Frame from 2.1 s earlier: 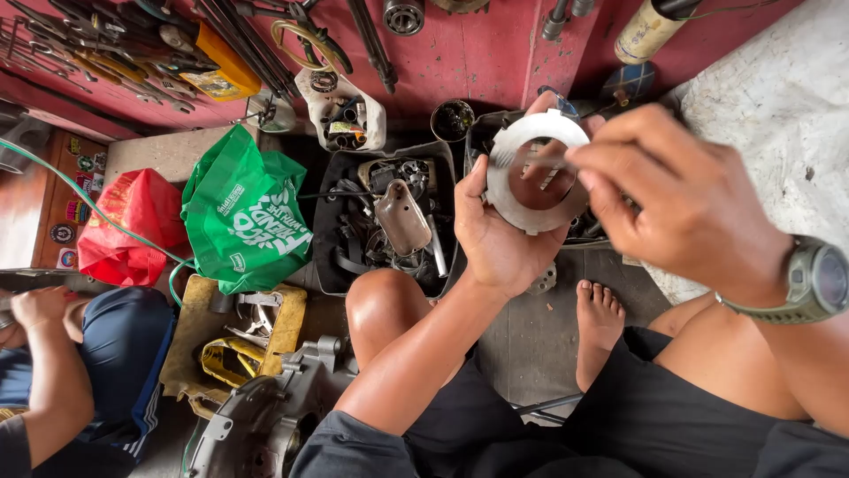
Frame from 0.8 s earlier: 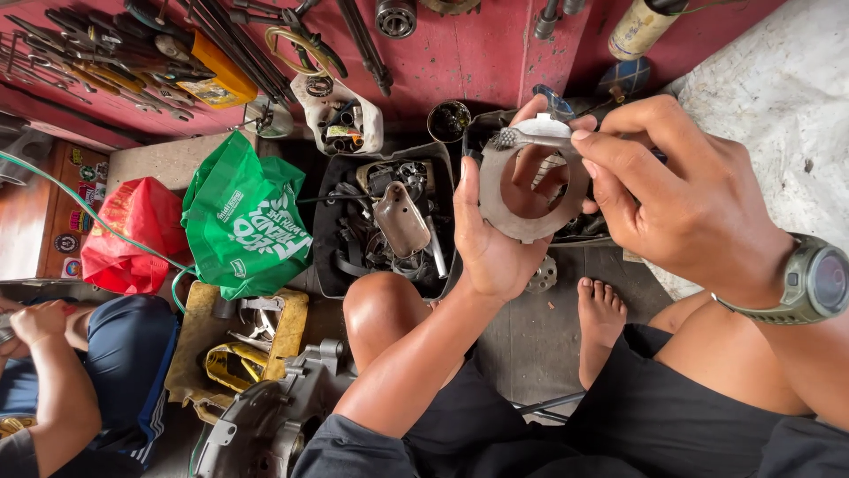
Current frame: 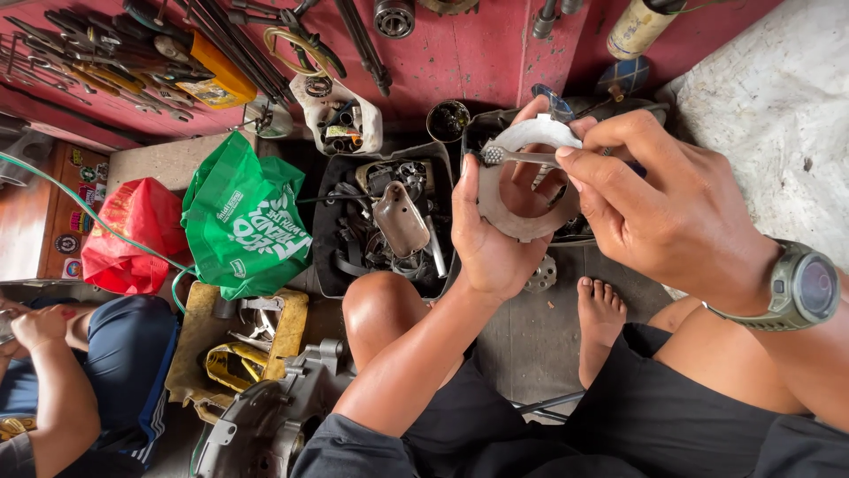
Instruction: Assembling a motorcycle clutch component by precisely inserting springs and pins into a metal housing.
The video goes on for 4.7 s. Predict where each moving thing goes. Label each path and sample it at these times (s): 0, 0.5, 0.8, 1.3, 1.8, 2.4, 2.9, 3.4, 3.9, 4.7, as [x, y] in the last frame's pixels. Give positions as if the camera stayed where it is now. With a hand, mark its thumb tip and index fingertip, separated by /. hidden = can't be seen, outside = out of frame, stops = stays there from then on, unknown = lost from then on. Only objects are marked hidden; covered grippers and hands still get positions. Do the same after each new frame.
blue-handled toothbrush: [537, 158] [545, 149] [545, 150] [538, 162] [546, 148] [544, 152] [549, 147] [543, 158] [553, 144] [539, 166]
right hand: [584, 162]/[572, 153] [588, 159]/[576, 145] [588, 158]/[576, 143] [585, 169]/[568, 153] [592, 153]/[577, 141] [589, 157]/[577, 147] [592, 154]/[581, 142] [588, 156]/[576, 146] [597, 146]/[585, 137] [584, 167]/[570, 154]

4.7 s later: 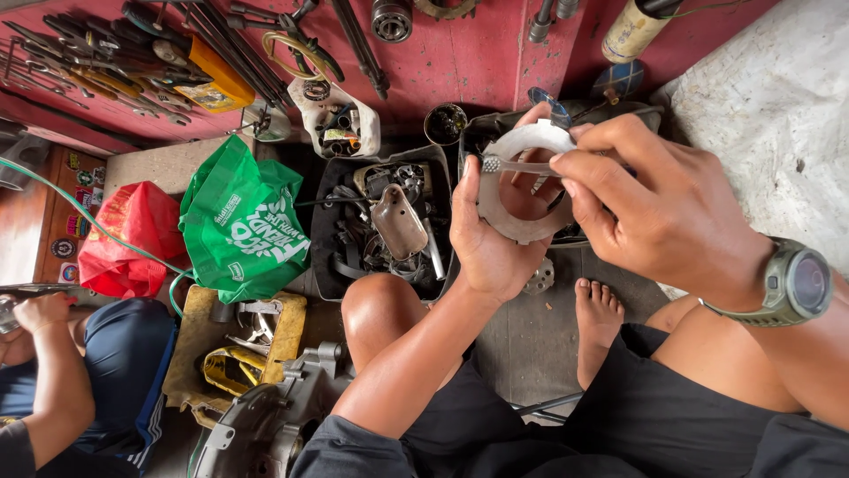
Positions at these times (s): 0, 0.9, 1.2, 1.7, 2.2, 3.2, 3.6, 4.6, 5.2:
left hand: [472, 158]/[540, 108] [474, 172]/[532, 97] [480, 177]/[532, 98] [455, 162]/[520, 93] [466, 160]/[525, 95] [473, 163]/[529, 96] [467, 160]/[523, 97] [478, 154]/[534, 103] [464, 154]/[519, 92]
right hand: [580, 170]/[566, 156] [579, 167]/[575, 156] [571, 172]/[563, 164] [579, 168]/[568, 156] [573, 167]/[564, 154] [582, 165]/[571, 145] [583, 165]/[568, 146] [577, 171]/[549, 149] [585, 166]/[563, 145]

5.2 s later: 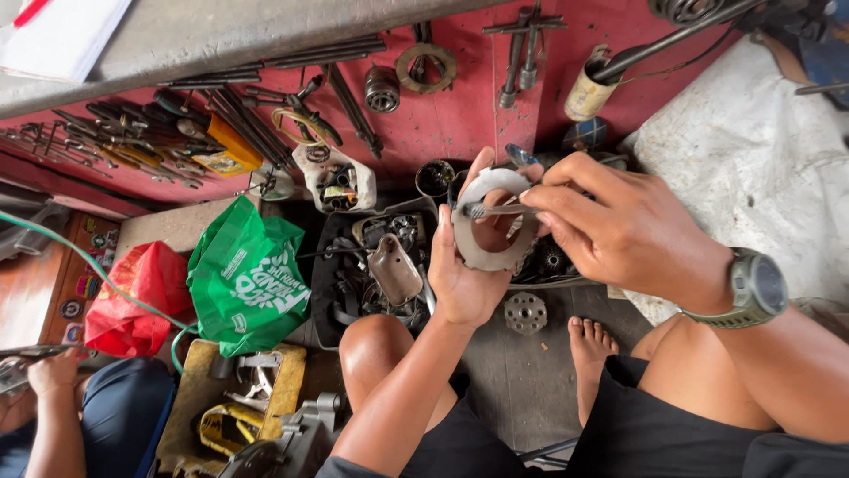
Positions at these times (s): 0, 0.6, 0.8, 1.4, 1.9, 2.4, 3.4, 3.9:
metal clutch plate ring: [496, 219] [505, 210] [519, 212] [527, 212] stops
blue-handled toothbrush: [515, 208] [530, 194] [532, 201] [538, 200] [538, 192] [536, 200] [545, 196] [542, 203]
left hand: [447, 205]/[492, 153] [450, 199]/[490, 142] [475, 201]/[508, 142] [483, 206]/[514, 145] [480, 210]/[503, 148] [485, 214]/[505, 150] [481, 205]/[512, 146] [487, 210]/[511, 147]
right hand: [548, 214]/[527, 198] [572, 202]/[537, 176] [561, 201]/[535, 180] [553, 205]/[535, 183] [570, 196]/[542, 174] [558, 204]/[536, 178] [560, 201]/[545, 178] [556, 210]/[541, 185]

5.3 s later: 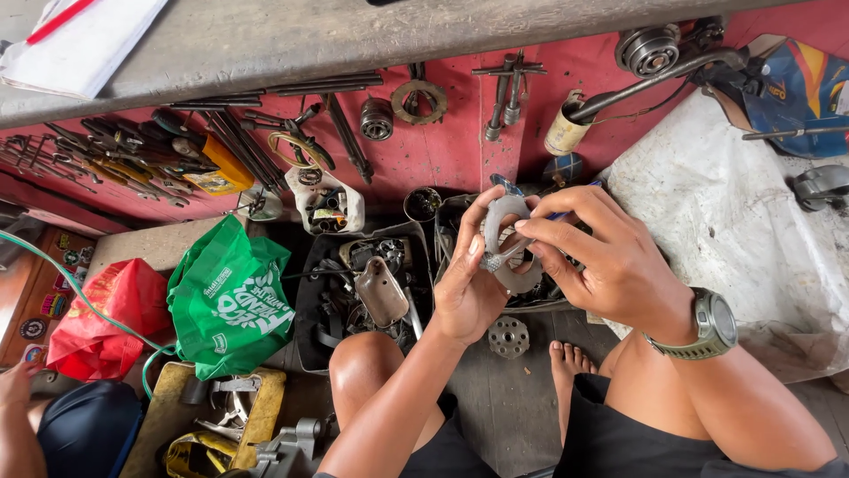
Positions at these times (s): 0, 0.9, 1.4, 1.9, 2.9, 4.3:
blue-handled toothbrush: [524, 243] [531, 225] [522, 242] [534, 221] [529, 227] [524, 236]
right hand: [537, 246]/[523, 225] [548, 227]/[532, 208] [538, 245]/[522, 224] [550, 225]/[536, 203] [545, 230]/[531, 210] [536, 239]/[525, 219]

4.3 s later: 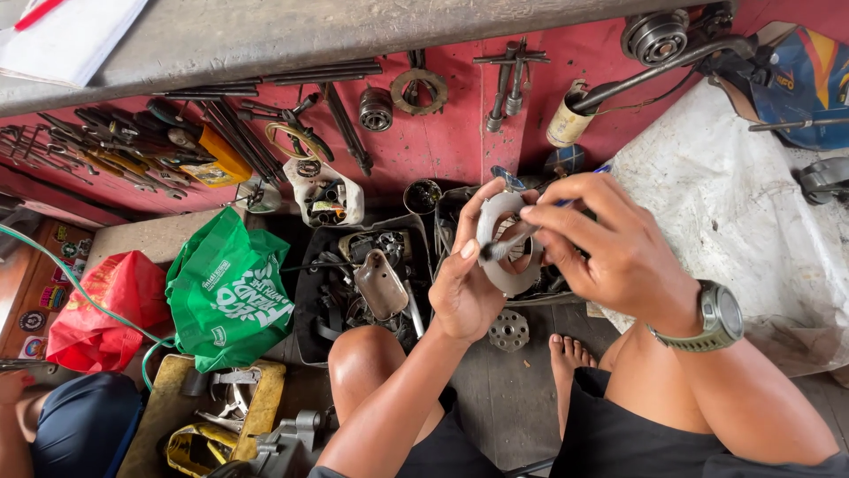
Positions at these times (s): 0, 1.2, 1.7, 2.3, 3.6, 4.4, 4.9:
blue-handled toothbrush: [527, 231] [532, 227] [518, 257] [531, 226] [527, 236] [534, 225] [526, 247]
right hand: [539, 235]/[528, 214] [548, 228]/[534, 211] [534, 259]/[518, 238] [548, 224]/[533, 207] [542, 236]/[528, 214] [550, 226]/[535, 204] [539, 250]/[525, 228]

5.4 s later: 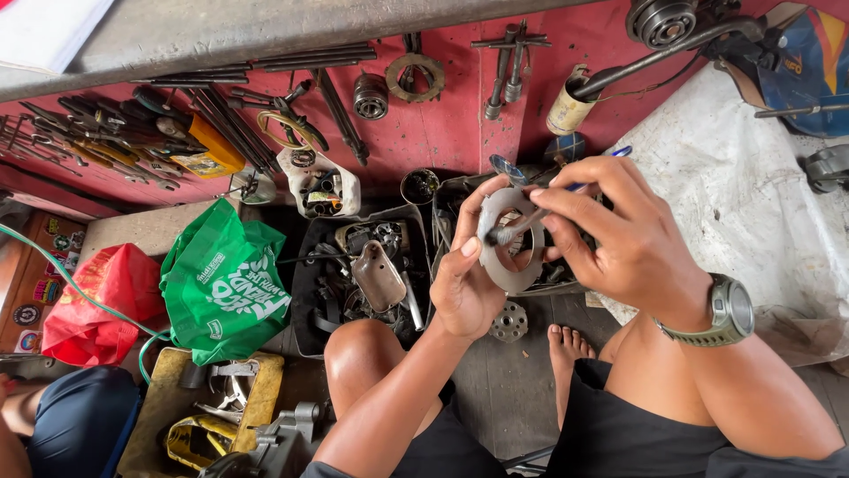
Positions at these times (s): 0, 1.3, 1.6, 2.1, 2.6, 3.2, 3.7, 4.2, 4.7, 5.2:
blue-handled toothbrush: [533, 219] [523, 240] [528, 231] [523, 233] [534, 212] [523, 239] [531, 217] [535, 210] [527, 221] [521, 233]
right hand: [552, 216]/[536, 195] [544, 242]/[512, 214] [550, 232]/[522, 203] [548, 236]/[513, 208] [560, 209]/[533, 184] [544, 240]/[513, 215] [558, 214]/[527, 190] [559, 209]/[535, 185] [555, 219]/[524, 193] [544, 236]/[511, 210]

